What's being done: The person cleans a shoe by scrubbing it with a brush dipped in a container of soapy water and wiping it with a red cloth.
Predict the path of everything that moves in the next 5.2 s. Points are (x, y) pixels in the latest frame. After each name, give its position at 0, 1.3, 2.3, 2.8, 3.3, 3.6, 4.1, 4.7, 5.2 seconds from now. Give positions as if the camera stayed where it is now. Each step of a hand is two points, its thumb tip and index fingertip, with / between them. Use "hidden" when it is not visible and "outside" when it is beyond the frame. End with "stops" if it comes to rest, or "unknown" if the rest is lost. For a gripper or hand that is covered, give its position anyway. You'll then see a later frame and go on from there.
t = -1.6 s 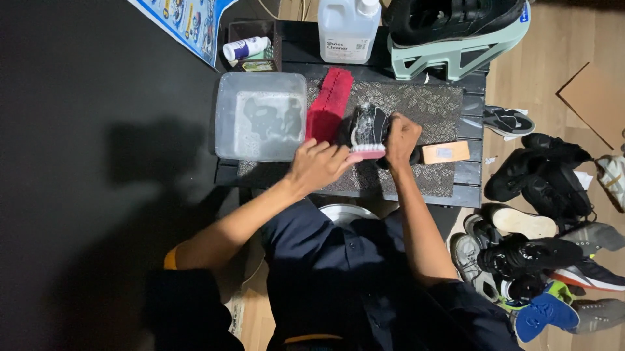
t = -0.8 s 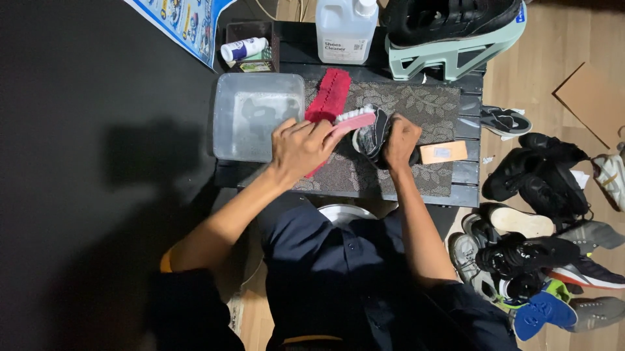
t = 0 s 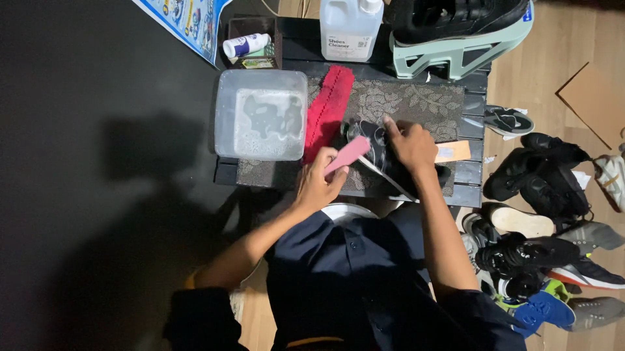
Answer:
pink scrubbing brush: (346, 156) (359, 142) (355, 160) (357, 157) (357, 138) (352, 158) (374, 135) (417, 121) (386, 134)
black strap sneaker: (387, 159) (381, 164) (377, 167) (376, 166) (376, 166) (376, 167) (383, 170) (385, 160) (380, 163)
left hand: (345, 169)/(339, 158) (355, 161)/(355, 135) (352, 175)/(351, 148) (354, 173)/(354, 147) (353, 156)/(355, 130) (347, 172)/(347, 148) (367, 155)/(367, 134) (405, 199)/(404, 176) (397, 207)/(405, 189)
right hand: (384, 119)/(392, 131) (368, 178)/(388, 137) (367, 182)/(380, 136) (367, 182)/(381, 136) (367, 182)/(380, 137) (366, 182)/(380, 136) (383, 163)/(391, 142) (418, 129)/(415, 130) (391, 151)/(400, 143)

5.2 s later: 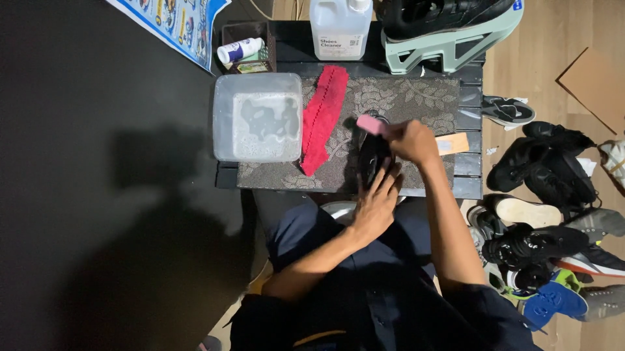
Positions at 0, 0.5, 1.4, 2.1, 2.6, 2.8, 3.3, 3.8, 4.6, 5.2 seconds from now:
pink scrubbing brush: (380, 129) (375, 138) (394, 117) (393, 123) (376, 139) (376, 134) (363, 141) (370, 142) (386, 107) (332, 142)
black strap sneaker: (374, 158) (372, 159) (370, 156) (356, 163) (353, 158) (354, 159) (351, 160) stops
left hand: (393, 201)/(400, 183) (390, 207)/(396, 187) (377, 198)/(386, 178) (366, 206)/(376, 187) (379, 202)/(367, 162) (371, 196)/(371, 167) (365, 193)/(367, 168) (361, 193)/(363, 167) (377, 193)/(368, 167) (328, 162)/(337, 164)
right hand: (385, 146)/(394, 137) (381, 154)/(396, 144) (395, 127)/(399, 128) (394, 138)/(394, 124) (383, 148)/(378, 140) (384, 144)/(381, 136) (374, 139)/(374, 136) (379, 144)/(376, 138) (401, 130)/(397, 110) (361, 159)/(356, 138)

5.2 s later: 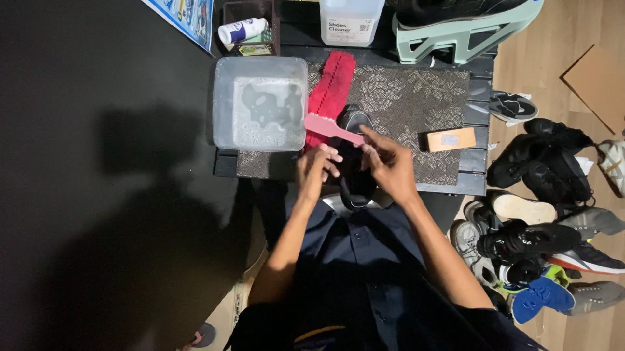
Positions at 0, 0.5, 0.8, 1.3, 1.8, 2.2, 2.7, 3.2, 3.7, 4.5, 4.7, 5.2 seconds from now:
pink scrubbing brush: (335, 131) (286, 115) (280, 97) (287, 108) (288, 110) (287, 110) (303, 116) (343, 135) (357, 135) (359, 151) (364, 140) (366, 144)
left hand: (330, 152)/(339, 154) (293, 128)/(300, 128) (275, 113)/(274, 105) (280, 118)/(282, 112) (279, 119)/(283, 113) (277, 118)/(280, 113) (289, 125)/(295, 120) (332, 145)/(338, 141) (360, 156)/(358, 145) (372, 191)/(376, 178) stops
right hand: (364, 149)/(360, 127) (335, 173)/(330, 153) (346, 166)/(337, 155) (342, 170)/(333, 166) (339, 172)/(329, 168) (338, 174)/(329, 170) (368, 154)/(360, 155) (399, 143)/(394, 157) (363, 166)/(363, 145) (369, 152)/(366, 147) (376, 132)/(376, 129) (374, 145)/(372, 141)

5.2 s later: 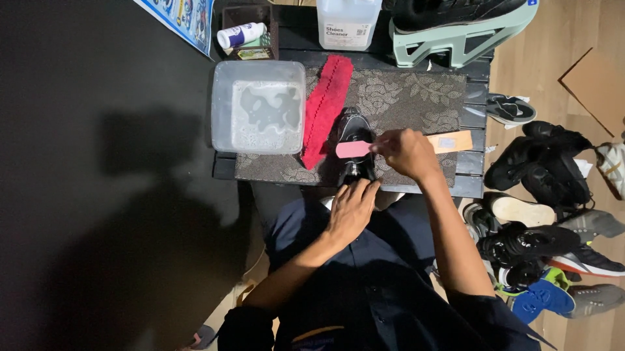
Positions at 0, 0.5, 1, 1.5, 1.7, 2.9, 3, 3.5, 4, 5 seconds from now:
pink scrubbing brush: (367, 148) (409, 138) (407, 151) (411, 148) (415, 139) (402, 141) (405, 141) (404, 144) (394, 147) (381, 130)
left hand: (373, 194)/(380, 182) (376, 167)/(373, 161) (382, 163)/(379, 156) (382, 158)/(378, 163) (379, 159)/(377, 168) (331, 120)/(327, 132) (332, 129)/(329, 141) (326, 172)/(321, 180) (356, 178)/(341, 163) (372, 200)/(376, 194)
right hand: (375, 149)/(373, 146) (393, 156)/(391, 154) (376, 173)/(386, 167) (382, 170)/(393, 156) (388, 164)/(393, 151) (373, 170)/(387, 164) (376, 171)/(390, 165) (376, 173)/(389, 167) (377, 165)/(383, 167) (387, 131)/(389, 135)

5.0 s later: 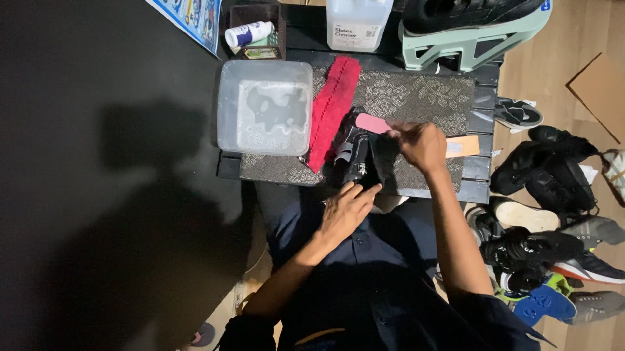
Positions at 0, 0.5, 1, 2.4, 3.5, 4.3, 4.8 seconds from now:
pink scrubbing brush: (385, 129) (382, 134) (384, 133) (388, 145) (404, 115) (390, 133) (377, 141)
left hand: (374, 198)/(378, 192) (375, 200)/(371, 201) (372, 196)/(377, 193) (361, 194)/(353, 190) (369, 196)/(362, 192) stops
right hand: (390, 130)/(392, 133) (391, 140)/(392, 141) (391, 140)/(392, 143) (397, 149)/(400, 155) (403, 126)/(409, 134) (394, 139)/(396, 135) (378, 142)/(389, 159)

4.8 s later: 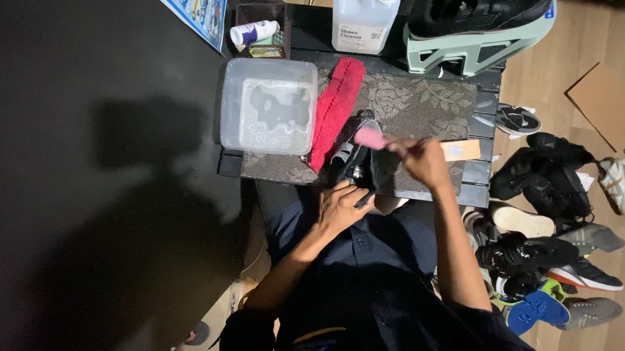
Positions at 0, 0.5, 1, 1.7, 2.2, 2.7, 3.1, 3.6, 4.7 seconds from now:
pink scrubbing brush: (382, 142) (365, 151) (393, 136) (384, 144) (381, 139) (397, 115) (386, 129) (392, 133) (385, 148)
right hand: (383, 143)/(393, 161) (372, 153)/(380, 164) (397, 144)/(401, 147) (389, 150)/(393, 147) (386, 142)/(394, 159) (404, 136)/(411, 131) (399, 137)/(392, 130) (398, 140)/(398, 136) (387, 153)/(387, 143)

